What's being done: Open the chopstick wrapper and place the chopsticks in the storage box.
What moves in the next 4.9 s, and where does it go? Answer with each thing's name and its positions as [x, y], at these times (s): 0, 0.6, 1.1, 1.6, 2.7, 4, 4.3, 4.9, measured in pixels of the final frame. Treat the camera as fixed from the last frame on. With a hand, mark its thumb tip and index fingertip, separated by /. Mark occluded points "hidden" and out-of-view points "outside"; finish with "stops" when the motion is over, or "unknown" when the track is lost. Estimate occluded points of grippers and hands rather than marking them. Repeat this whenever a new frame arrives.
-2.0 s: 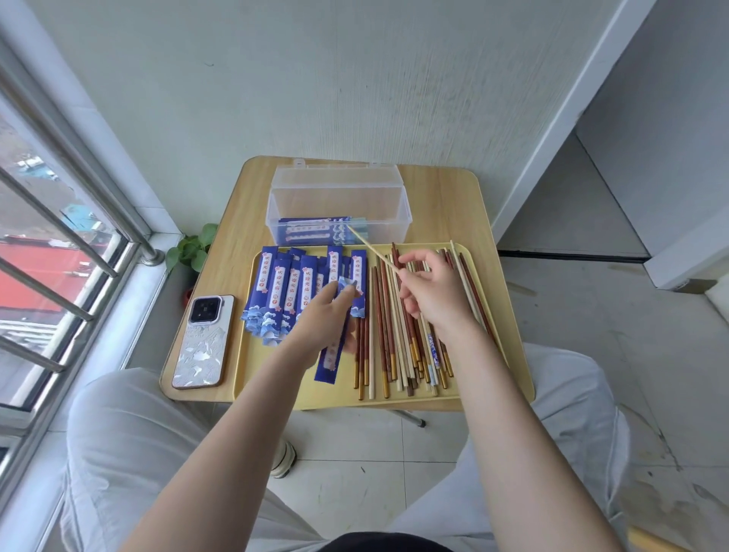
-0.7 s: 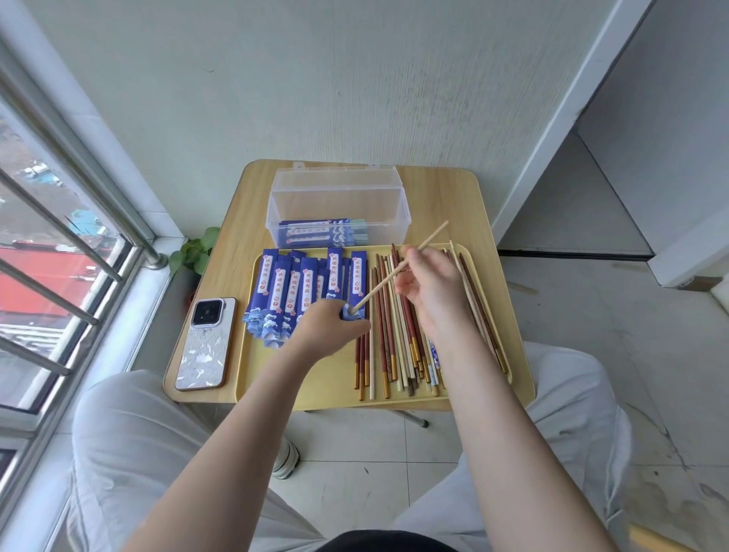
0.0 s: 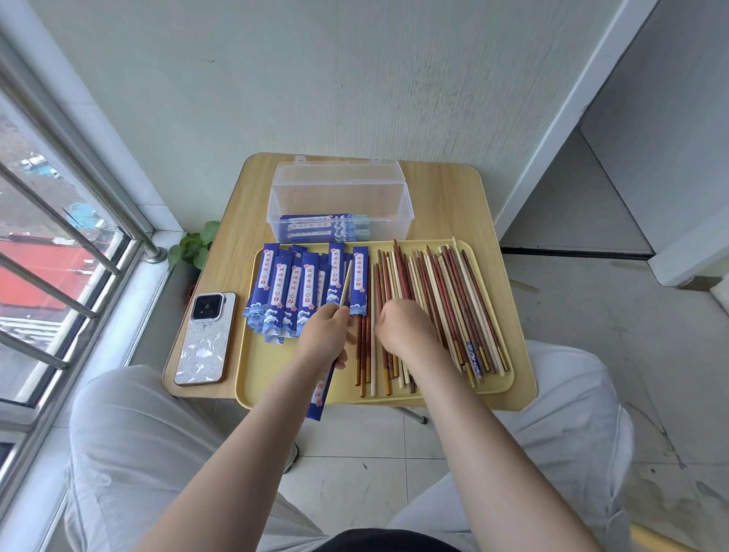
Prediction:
blue paper chopstick sleeve: [327, 366] [324, 369] [332, 365] [333, 365] [335, 354] [339, 361] [345, 360] [340, 347]
light wooden chopstick: [341, 305] [340, 306] [348, 304] [353, 304] [346, 286] [368, 298] [373, 296] [369, 284]
light wooden chopstick: hidden hidden hidden [392, 315] [384, 265] [423, 241] [385, 271] [374, 279]
left hand: [341, 310]/[350, 323] [340, 313]/[348, 326] [350, 309]/[358, 321] [354, 309]/[362, 322] [349, 289]/[358, 299] [364, 299]/[368, 313] [373, 291]/[376, 311] [370, 274]/[381, 298]
right hand: [384, 325]/[384, 328] [344, 326]/[370, 329] [415, 320]/[410, 329] [392, 324]/[400, 327] [382, 286]/[372, 278] [437, 232]/[422, 226] [396, 259]/[392, 251] [391, 245]/[384, 233]

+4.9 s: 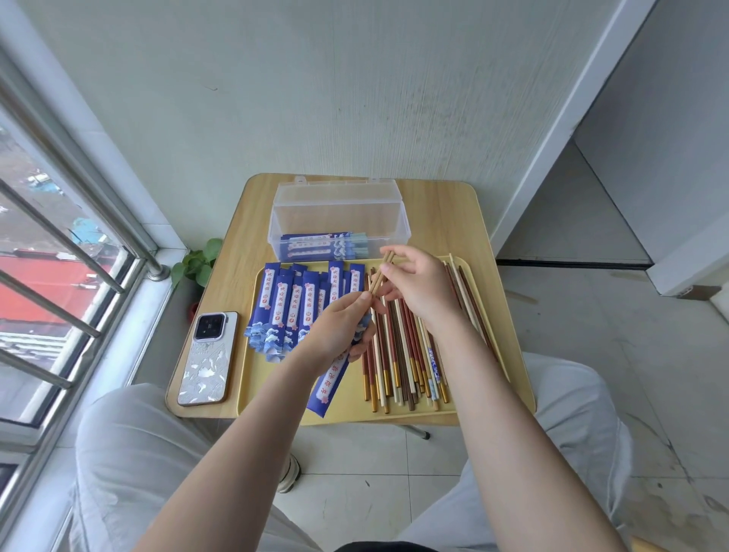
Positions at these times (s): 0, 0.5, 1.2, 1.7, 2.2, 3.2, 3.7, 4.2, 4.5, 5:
blue paper chopstick sleeve: [339, 364] [312, 229] stops
light wooden chopstick: [367, 302] [362, 216] hidden hidden hidden hidden hidden hidden hidden hidden
light wooden chopstick: [371, 297] [366, 217] hidden hidden hidden hidden hidden hidden hidden hidden
blue paper chopstick sleeve: [336, 285] [336, 285] [336, 285] [336, 285] [336, 285] [359, 310] [374, 332] [355, 320] [335, 315] [300, 294]
chopstick with blue patterned end: hidden hidden hidden hidden hidden [423, 328] [418, 331] [416, 274] [428, 243] [446, 269]
left hand: [368, 292]/[379, 315] [373, 196]/[356, 196] [334, 232]/[330, 239] [326, 227]/[321, 237] [313, 288]/[312, 296] [370, 290]/[372, 303] [383, 312]/[387, 323] [357, 290]/[378, 305] [320, 283]/[344, 302] [272, 279]/[307, 293]
right hand: [388, 264]/[381, 251] [409, 204]/[408, 204] [397, 210]/[404, 221] [363, 220]/[376, 241] [332, 302]/[346, 305] [424, 306]/[422, 315] [419, 324]/[425, 331] [414, 272]/[401, 265] [422, 251]/[415, 241] [465, 261]/[451, 262]

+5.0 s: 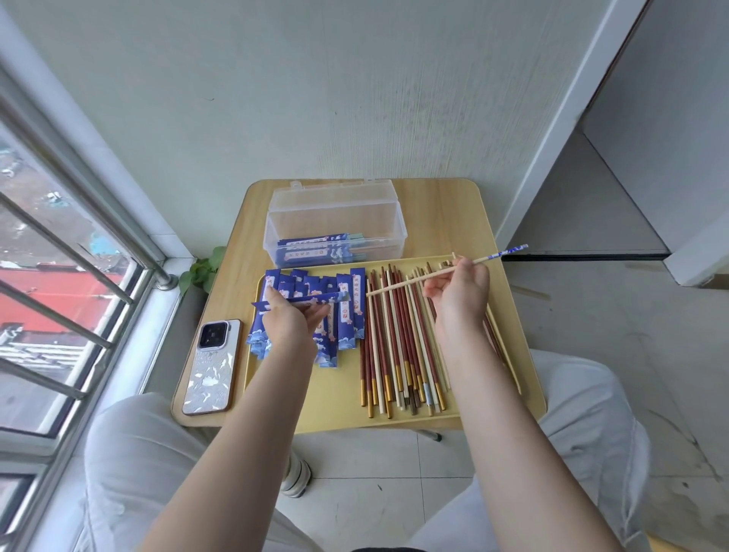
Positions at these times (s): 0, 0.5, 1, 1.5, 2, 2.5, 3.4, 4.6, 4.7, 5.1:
yellow tray: [376, 341] [376, 341] [376, 341] [376, 341] [376, 341] [366, 343] [352, 341] stops
blue paper chopstick sleeve: [301, 302] [312, 300] [358, 293] [366, 339] [359, 368] [348, 362] [335, 362] [335, 361] [334, 363] [343, 363]
chopstick with blue patterned end: [447, 271] [436, 267] [402, 267] [396, 293] [388, 322] [367, 319] [350, 319] [356, 309] [361, 312] [372, 315]
chopstick with blue patterned end: hidden hidden hidden hidden hidden [463, 341] [443, 333] [419, 253] [420, 255] [406, 259]
left hand: [272, 288]/[307, 300] [311, 290]/[309, 293] [343, 289]/[342, 303] [398, 324]/[388, 334] [400, 336]/[387, 349] [372, 332]/[369, 331] [357, 330]/[350, 325] [352, 311]/[360, 324] [355, 314]/[363, 330] [366, 311]/[374, 340]
right hand: [467, 262]/[452, 264] [451, 261]/[438, 263] [401, 270]/[400, 259] [391, 290]/[427, 236] [409, 293]/[408, 279] [474, 319]/[492, 317] [432, 318]/[446, 316] [414, 264]/[405, 262] [416, 262]/[405, 261] [397, 269]/[402, 251]

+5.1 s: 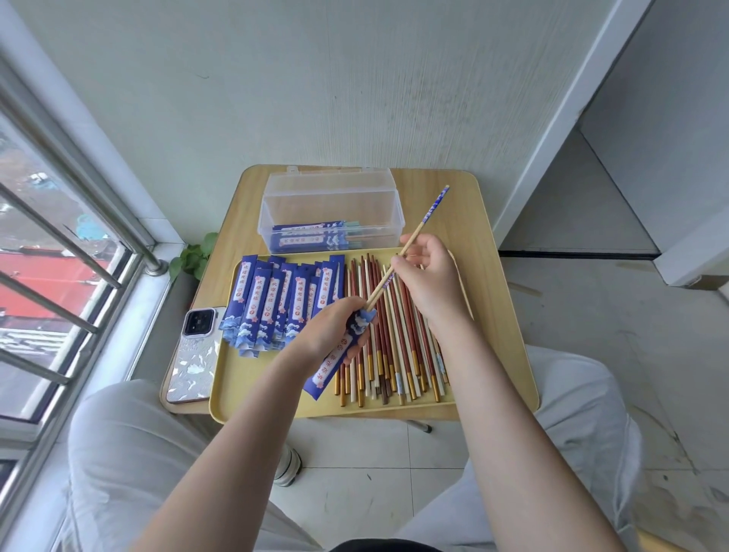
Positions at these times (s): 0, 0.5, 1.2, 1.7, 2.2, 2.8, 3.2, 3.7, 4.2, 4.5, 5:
blue paper chopstick sleeve: [338, 352] [334, 355] [310, 230] stops
chopstick with blue patterned end: [369, 304] [367, 314] [346, 226] [337, 214] [346, 231] hidden hidden hidden hidden hidden hidden
chopstick with blue patterned end: [406, 248] [379, 287] [347, 223] [337, 211] [346, 228] hidden hidden hidden hidden hidden hidden
blue paper chopstick sleeve: hidden hidden hidden hidden hidden [323, 289] [325, 287] [330, 269] [329, 273] [344, 288] [343, 319]
left hand: [363, 300]/[371, 329] [359, 307]/[364, 335] [337, 205]/[342, 198] [319, 222]/[316, 214] [318, 230]/[315, 238] [312, 290]/[309, 298] [302, 297]/[313, 294] [328, 263]/[335, 268] [333, 269]/[334, 274] [357, 267]/[359, 273] [366, 294]/[362, 322]
right hand: [395, 258]/[402, 240] [419, 243]/[417, 221] [401, 203]/[396, 198] [385, 199]/[381, 201] [385, 204]/[383, 215] [327, 288]/[343, 296] [326, 299]/[335, 302] [327, 306]/[327, 306] [353, 293]/[359, 289] [359, 282]/[364, 285] [388, 301]/[392, 309]

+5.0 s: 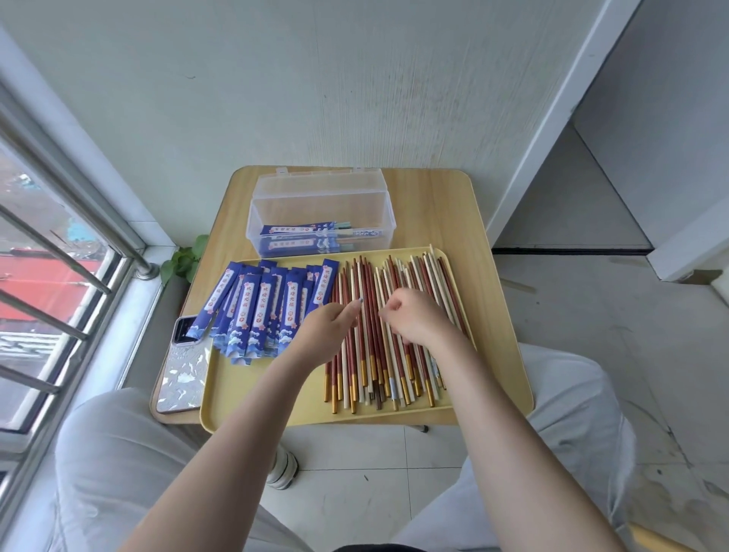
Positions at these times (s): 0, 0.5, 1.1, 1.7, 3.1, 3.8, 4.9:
blue paper chopstick sleeve: [336, 324] [328, 358] [326, 355] [317, 344] [327, 362] [312, 368] [318, 364]
pale bamboo chopstick: hidden [374, 321] [372, 312] [413, 240] [400, 258] [317, 304] [329, 294]
pale bamboo chopstick: hidden hidden hidden hidden hidden [354, 330] [379, 240]
left hand: [358, 299]/[355, 327] [347, 310]/[351, 335] [344, 309]/[350, 334] [339, 309]/[352, 324] [374, 337]/[357, 343] [318, 297]/[330, 321] [329, 297]/[339, 303]
right hand: [381, 305]/[386, 313] [385, 324]/[385, 320] [372, 319]/[373, 315] [421, 223]/[413, 231] [407, 238]/[399, 247] [349, 325]/[365, 334] [380, 243]/[379, 237]

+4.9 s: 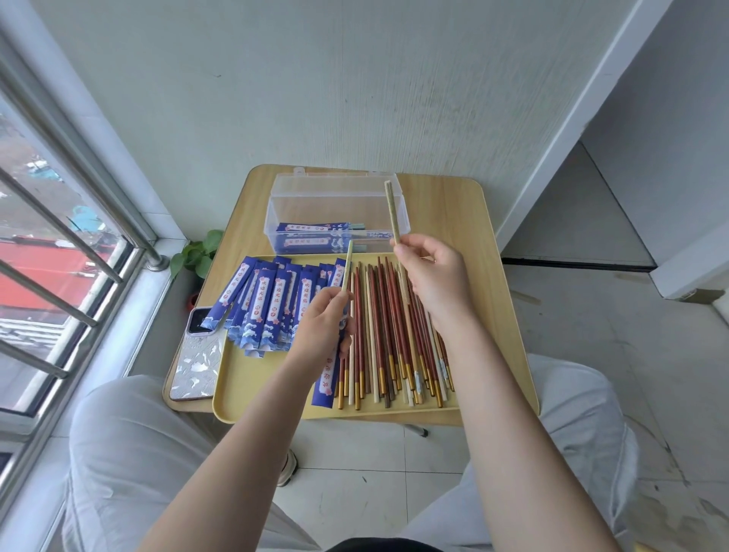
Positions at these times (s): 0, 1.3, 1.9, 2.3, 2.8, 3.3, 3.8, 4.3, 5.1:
blue paper chopstick sleeve: [330, 360] [338, 370] [333, 354] [330, 223] [311, 214] [313, 229] stops
pale bamboo chopstick: [344, 291] [369, 309] [368, 305] [369, 219] [345, 209] [346, 226] hidden hidden hidden
pale bamboo chopstick: [398, 241] [388, 277] [372, 299] [369, 215] [345, 206] [346, 223] hidden hidden hidden
left hand: [344, 294]/[353, 301] [372, 310]/[376, 330] [383, 308]/[373, 322] [359, 218]/[337, 184] [337, 234]/[316, 205] [342, 244]/[326, 216] [341, 242]/[326, 229] [299, 285]/[292, 293] [320, 252]/[339, 270]
right hand: [399, 244]/[398, 238] [387, 271]/[398, 254] [401, 260]/[399, 255] [426, 209]/[433, 204] [399, 198]/[397, 199] [389, 218]/[386, 221] [378, 227]/[380, 247] [317, 287]/[342, 295] [335, 280]/[328, 284]

